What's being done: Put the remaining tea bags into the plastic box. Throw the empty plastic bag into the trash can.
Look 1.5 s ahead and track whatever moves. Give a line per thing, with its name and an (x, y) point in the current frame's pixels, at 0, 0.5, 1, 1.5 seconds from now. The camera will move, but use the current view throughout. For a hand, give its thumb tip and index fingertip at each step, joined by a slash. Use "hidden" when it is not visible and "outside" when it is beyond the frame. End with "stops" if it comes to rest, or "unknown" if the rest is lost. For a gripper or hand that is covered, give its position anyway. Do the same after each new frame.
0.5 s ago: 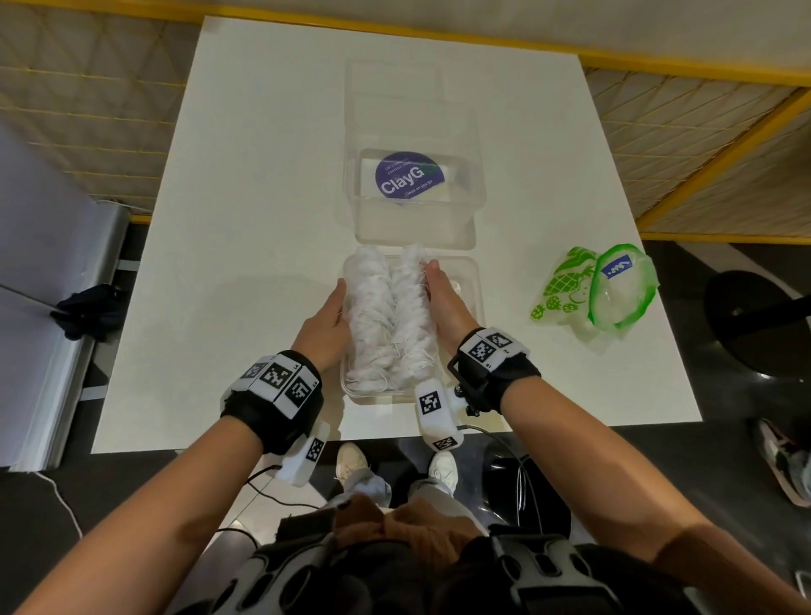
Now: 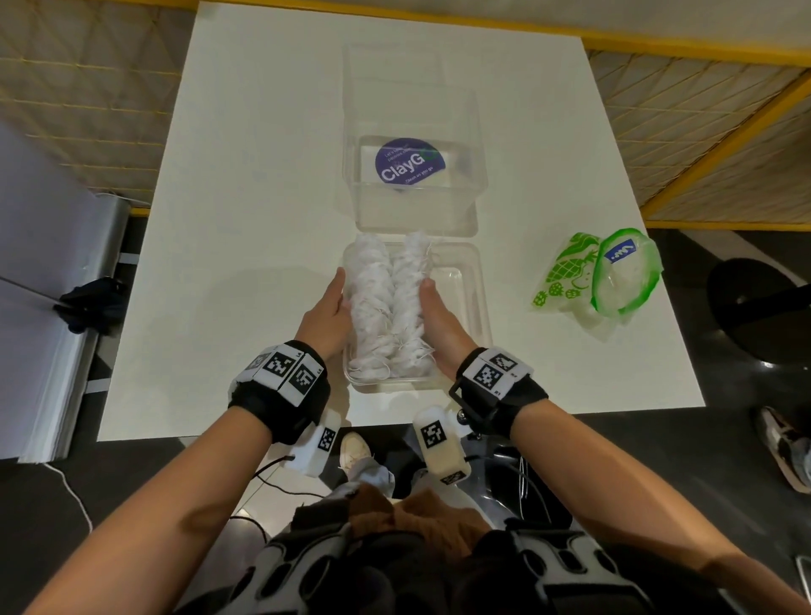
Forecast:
left hand: (356, 290)/(339, 263) (345, 296)/(344, 278) (340, 300)/(329, 288) (486, 418)/(492, 399)
right hand: (421, 270)/(419, 283) (420, 294)/(421, 293) (441, 294)/(435, 279) (568, 243)/(582, 211)

